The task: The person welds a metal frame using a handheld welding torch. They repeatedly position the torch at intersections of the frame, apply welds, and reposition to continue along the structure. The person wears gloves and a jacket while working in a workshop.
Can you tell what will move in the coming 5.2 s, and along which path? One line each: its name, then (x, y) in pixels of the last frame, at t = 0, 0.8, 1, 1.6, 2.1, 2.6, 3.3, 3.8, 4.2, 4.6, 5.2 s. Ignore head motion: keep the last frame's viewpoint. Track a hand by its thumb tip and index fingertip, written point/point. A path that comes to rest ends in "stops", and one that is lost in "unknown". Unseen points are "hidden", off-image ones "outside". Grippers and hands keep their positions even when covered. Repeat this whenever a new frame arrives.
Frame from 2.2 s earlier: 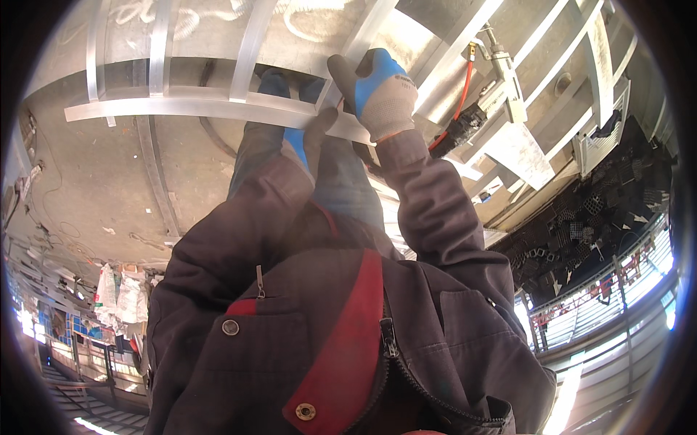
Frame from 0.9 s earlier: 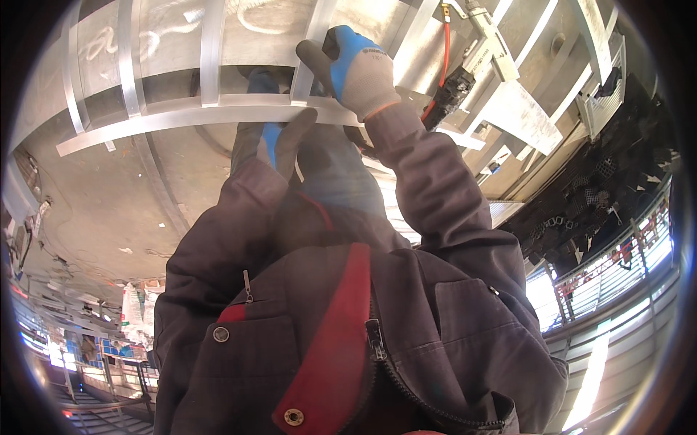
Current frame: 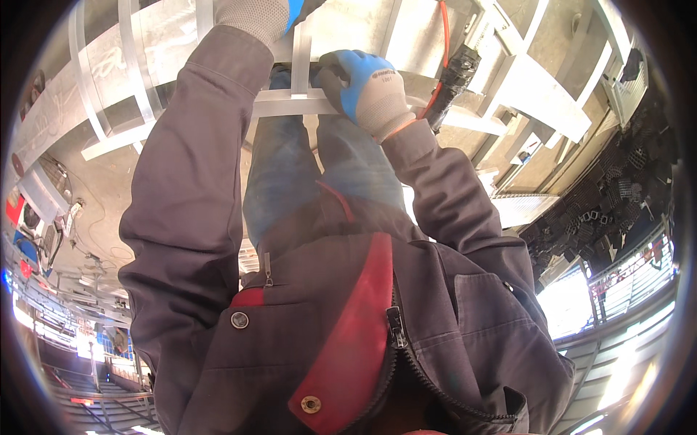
aluminium crossbar: (303, 38) (306, 44) (307, 48) (309, 49) (308, 49) (308, 44) outside outside stops
left hand: outside outside outside outside outside outside outside (321, 4)/outside (321, 1)/outside outside outside
right hand: (325, 72)/(328, 63) (311, 92)/(318, 94) (312, 93)/(317, 91) (312, 92)/(320, 90) (311, 92)/(319, 88) (311, 93)/(319, 88) (321, 101)/(324, 87) (308, 96)/(317, 93) (308, 95)/(318, 90) (307, 94)/(316, 92) (303, 97)/(313, 93)

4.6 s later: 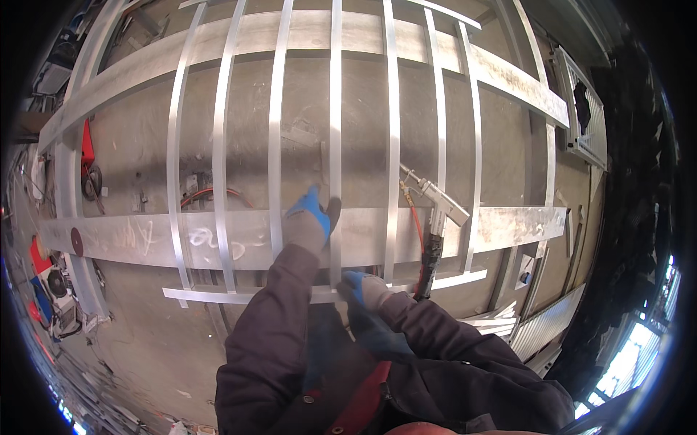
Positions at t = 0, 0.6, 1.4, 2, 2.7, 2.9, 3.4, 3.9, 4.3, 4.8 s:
aluminium crossbar: (335, 125) (335, 122) (332, 125) (333, 127) (337, 261) (338, 267) stops
left hand: (337, 204)/(314, 187) (340, 178)/(328, 168) (332, 187)/(324, 169) (339, 181)/(326, 167) (351, 167)/(331, 158) (352, 166)/(339, 166) (348, 166)/(332, 170) stops

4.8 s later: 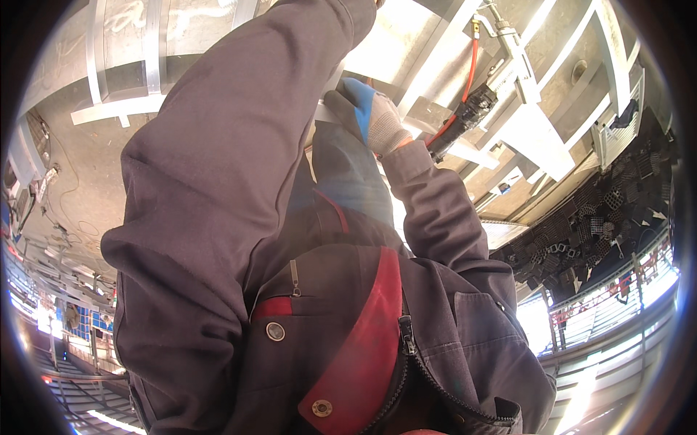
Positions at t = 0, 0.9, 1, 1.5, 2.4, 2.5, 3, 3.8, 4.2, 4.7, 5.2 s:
handheld welding torch: (516, 60) (516, 60) (516, 60) (516, 60) (516, 60) (516, 60) (516, 60) (516, 60) (516, 60) (517, 68) (538, 94)
aluminium crossbar: (338, 74) (331, 70) (332, 67) outside outside outside outside outside (354, 4) (350, 4) (348, 10)
left hand: outside outside outside outside outside outside outside (364, 10)/outside (356, 31)/outside (352, 24)/outside (358, 34)/outside
right hand: (330, 99)/(334, 94) (326, 98)/(334, 93) (326, 98)/(335, 92) (326, 97)/(334, 97) (319, 101)/(326, 96) (319, 101)/(325, 95) (318, 101)/(326, 96) (323, 97)/(331, 95) (338, 108)/(345, 86) (476, 84)/(489, 91) (487, 100)/(496, 94)

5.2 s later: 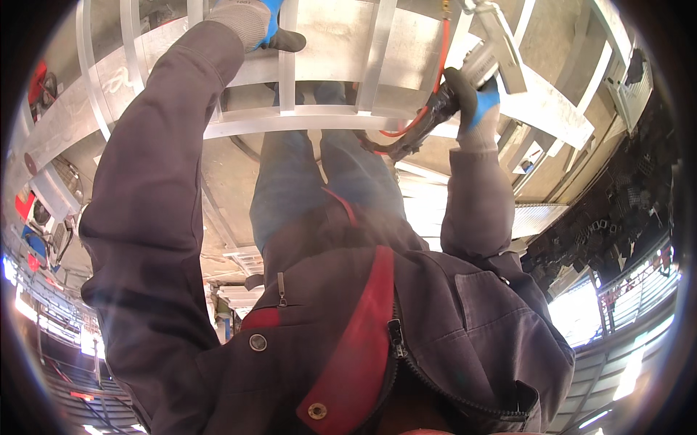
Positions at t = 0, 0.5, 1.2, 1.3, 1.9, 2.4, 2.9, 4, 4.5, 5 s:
handheld welding torch: (495, 46) (534, 84) (448, 103) (426, 95) (380, 82) (374, 83) (375, 81) (378, 84) (377, 86) (436, 97)
aluminium crossbar: (288, 27) (285, 59) (294, 71) (297, 70) hidden hidden hidden hidden hidden (295, 75)
right hand: (450, 71)/(465, 62) (526, 111)/(476, 54) (464, 155)/(452, 148) (454, 150)/(437, 136) (402, 106)/(395, 100) (394, 110)/(396, 105) (396, 106)/(401, 104) (399, 113)/(397, 104) (392, 112)/(402, 111) (452, 132)/(444, 126)

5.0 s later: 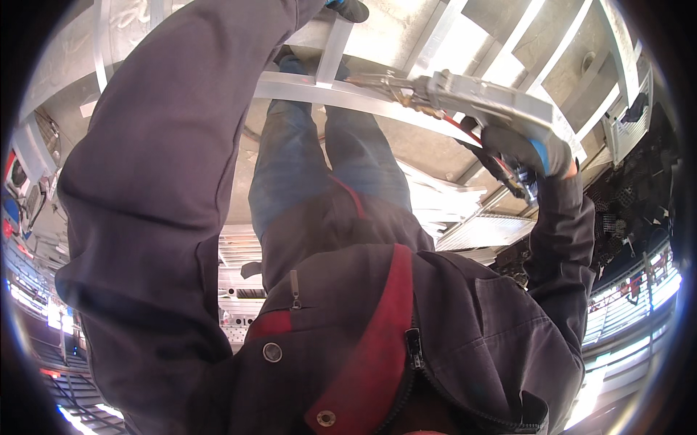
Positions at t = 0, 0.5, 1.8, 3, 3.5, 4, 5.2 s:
handheld welding torch: (488, 104) (481, 158) (421, 161) (396, 149) (394, 144) (395, 142) (525, 141)
aluminium crossbar: hidden outside (232, 32) hidden hidden hidden hidden
left hand: (361, 15)/outside (360, 9)/outside (255, 4)/outside outside outside outside unknown
right hand: (487, 138)/(477, 131) (485, 184)/(465, 157) (391, 193)/(377, 147) (385, 170)/(368, 138) (386, 164)/(366, 133) (388, 167)/(367, 130) (486, 176)/(476, 166)

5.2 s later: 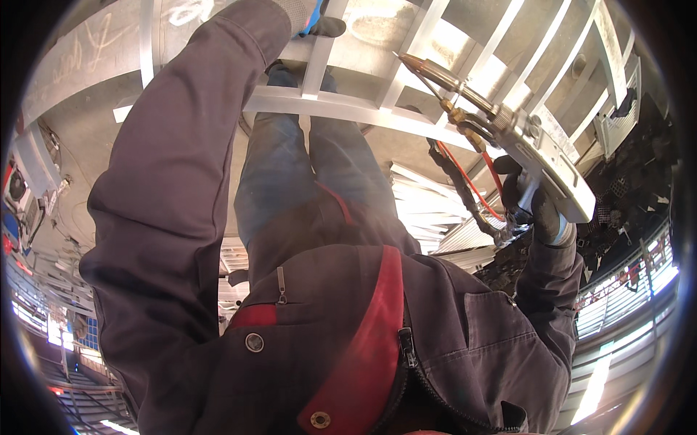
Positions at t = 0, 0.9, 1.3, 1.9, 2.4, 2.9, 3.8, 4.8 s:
handheld welding torch: (539, 161) (462, 172) (448, 168) (437, 166) (439, 172) (532, 174) (433, 77) (425, 76)
aluminium crossbar: hidden outside outside outside outside outside (319, 58) (318, 63)
right hand: (512, 188)/(502, 180) (445, 199)/(439, 165) (431, 183)/(423, 161) (433, 157)/(405, 153) (436, 172)/(416, 157) (511, 194)/(497, 178) (432, 104)/(436, 112) (432, 106)/(424, 99)

